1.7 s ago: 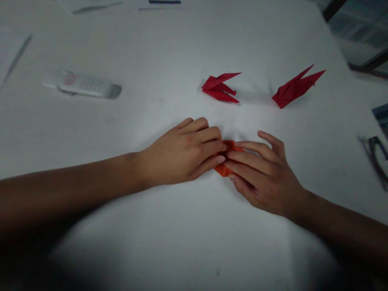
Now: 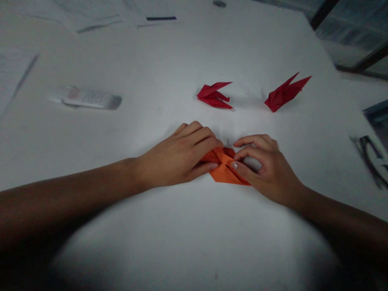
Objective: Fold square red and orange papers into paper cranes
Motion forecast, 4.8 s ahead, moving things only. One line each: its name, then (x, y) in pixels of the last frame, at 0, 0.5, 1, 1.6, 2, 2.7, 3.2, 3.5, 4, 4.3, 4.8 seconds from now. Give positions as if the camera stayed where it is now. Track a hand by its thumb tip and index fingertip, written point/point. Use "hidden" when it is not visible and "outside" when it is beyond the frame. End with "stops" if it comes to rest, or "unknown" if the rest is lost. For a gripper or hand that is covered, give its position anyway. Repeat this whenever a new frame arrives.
left hand: (215, 165)/(219, 150) (219, 169)/(222, 143) (208, 168)/(224, 163) (212, 173)/(216, 166) (214, 163)/(215, 161) (217, 173)/(212, 171) (222, 171)/(215, 164) (220, 170)/(216, 164) (223, 174)/(215, 162) (222, 171)/(214, 162) (217, 165)/(213, 162)
right hand: (234, 163)/(235, 163) (237, 170)/(234, 170) (238, 194)/(233, 197) (235, 178)/(230, 174) (237, 165)/(237, 165) (231, 175)/(233, 177) (234, 168)/(229, 168) (234, 168)/(229, 167) (233, 169)/(228, 165) (232, 171)/(233, 170) (238, 167)/(242, 174)

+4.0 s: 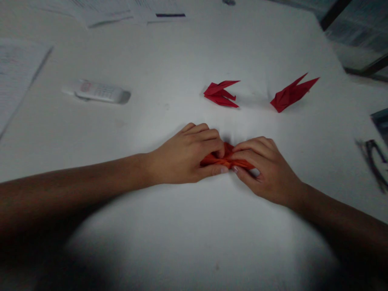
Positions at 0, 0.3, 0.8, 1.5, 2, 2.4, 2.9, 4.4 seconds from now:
orange origami paper: (228, 159) (228, 158) (229, 157) (227, 158) (225, 161) (223, 157) (224, 160) (242, 143)
left hand: (227, 171)/(219, 159) (226, 168)/(218, 159) (221, 162)/(217, 159) (220, 162)/(227, 144) (221, 160)/(223, 160) (220, 179)/(215, 163) (219, 167)/(221, 162) (237, 159)/(225, 153)
right hand: (236, 167)/(231, 162) (235, 168)/(236, 167) (241, 165)/(245, 172) (237, 166)/(226, 150) (235, 168)/(227, 163) (235, 165)/(231, 165) (230, 167)/(225, 158) (246, 147)/(242, 143)

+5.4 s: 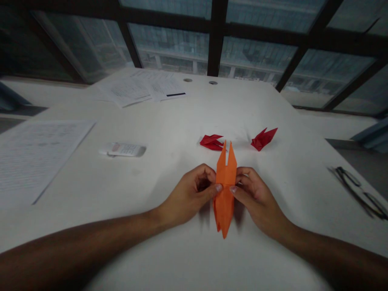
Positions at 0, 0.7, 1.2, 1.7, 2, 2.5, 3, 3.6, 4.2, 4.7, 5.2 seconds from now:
orange origami paper: (226, 188) (228, 184) (228, 179) (229, 180) (227, 182) (228, 184) (228, 186) (228, 191) (229, 191) (225, 185) (225, 189)
left hand: (224, 185)/(216, 185) (225, 189)/(216, 193) (226, 192)/(218, 190) (225, 195)/(230, 183) (220, 198)/(230, 184) (222, 194)/(226, 182) (222, 194)/(228, 183) (223, 187)/(228, 187) (223, 185)/(220, 194) (223, 187)/(224, 186) (223, 185)/(218, 181)
right hand: (230, 186)/(233, 177) (233, 182)/(241, 176) (233, 183)/(239, 175) (234, 183)/(238, 182) (236, 186)/(231, 174) (235, 188)/(233, 184) (237, 190)/(233, 184) (233, 189)/(233, 189) (232, 186)/(232, 191) (230, 189)/(230, 191) (231, 189)/(232, 167)

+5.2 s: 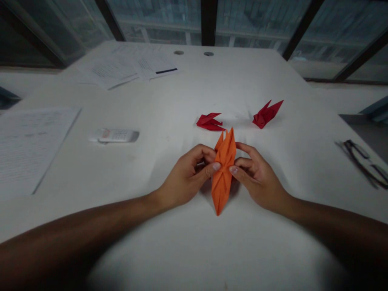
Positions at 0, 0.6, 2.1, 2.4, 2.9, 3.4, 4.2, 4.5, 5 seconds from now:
orange origami paper: (224, 170) (222, 186) (227, 168) (227, 161) (227, 155) (227, 160) (228, 163) (229, 162) (227, 164)
left hand: (221, 165)/(216, 162) (224, 164)/(217, 167) (220, 177)/(225, 170) (222, 183)/(228, 169) (223, 174)/(216, 145) (222, 172)/(218, 160) (220, 171)/(224, 171) stops
right hand: (231, 169)/(231, 147) (228, 172)/(233, 184) (235, 175)/(228, 169) (237, 178)/(230, 170) (232, 170)/(238, 155) (239, 164)/(238, 150) (243, 160)/(238, 159) (240, 162)/(238, 160) (237, 167)/(235, 167)

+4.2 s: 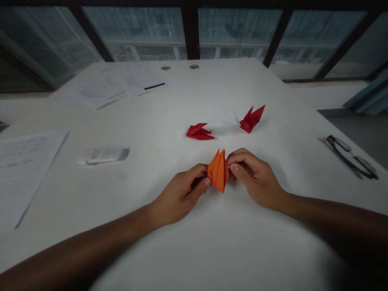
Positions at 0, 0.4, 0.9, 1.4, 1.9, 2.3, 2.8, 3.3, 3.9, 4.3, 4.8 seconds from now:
orange origami paper: (218, 171) (219, 170) (218, 173) (218, 177) (218, 184) (217, 183) (216, 185) (213, 187) (215, 185) (216, 178) (217, 180)
left hand: (211, 181)/(216, 179) (213, 181)/(216, 175) (212, 180)/(215, 177) (212, 181)/(215, 183) (211, 182)/(215, 186) (211, 183)/(214, 187) (210, 182)/(215, 186) (211, 187)/(221, 187) (210, 181)/(217, 183) (208, 177)/(212, 177) (205, 183)/(205, 172)
right hand: (232, 167)/(226, 166) (229, 170)/(227, 168) (227, 175)/(225, 175) (231, 179)/(221, 161) (229, 184)/(219, 167) (227, 186)/(218, 167) (226, 190)/(216, 166) (214, 200)/(210, 165) (226, 181)/(227, 171) (225, 179)/(221, 167) (221, 187)/(217, 176)

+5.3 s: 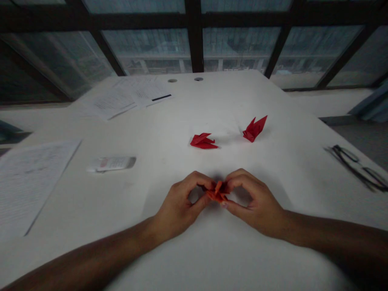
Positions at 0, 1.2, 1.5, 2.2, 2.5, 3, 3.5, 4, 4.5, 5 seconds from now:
orange origami paper: (218, 193) (217, 186) (218, 183) (220, 197) (220, 210) (221, 216) (217, 183) (219, 183) (221, 186) (218, 181)
left hand: (212, 195)/(211, 190) (215, 202)/(211, 181) (219, 198)/(211, 174) (217, 197)/(218, 189) (216, 204)/(222, 205) (218, 212)/(226, 211) (219, 191)/(208, 172) (218, 194)/(211, 186) (218, 196)/(211, 191) (219, 189)/(208, 186)
right hand: (224, 202)/(228, 194) (227, 197)/(224, 180) (225, 192)/(225, 187) (229, 194)/(225, 195) (232, 199)/(223, 200) (233, 216)/(223, 231) (222, 189)/(224, 177) (225, 190)/(230, 180) (224, 194)/(229, 184) (225, 190)/(228, 187)

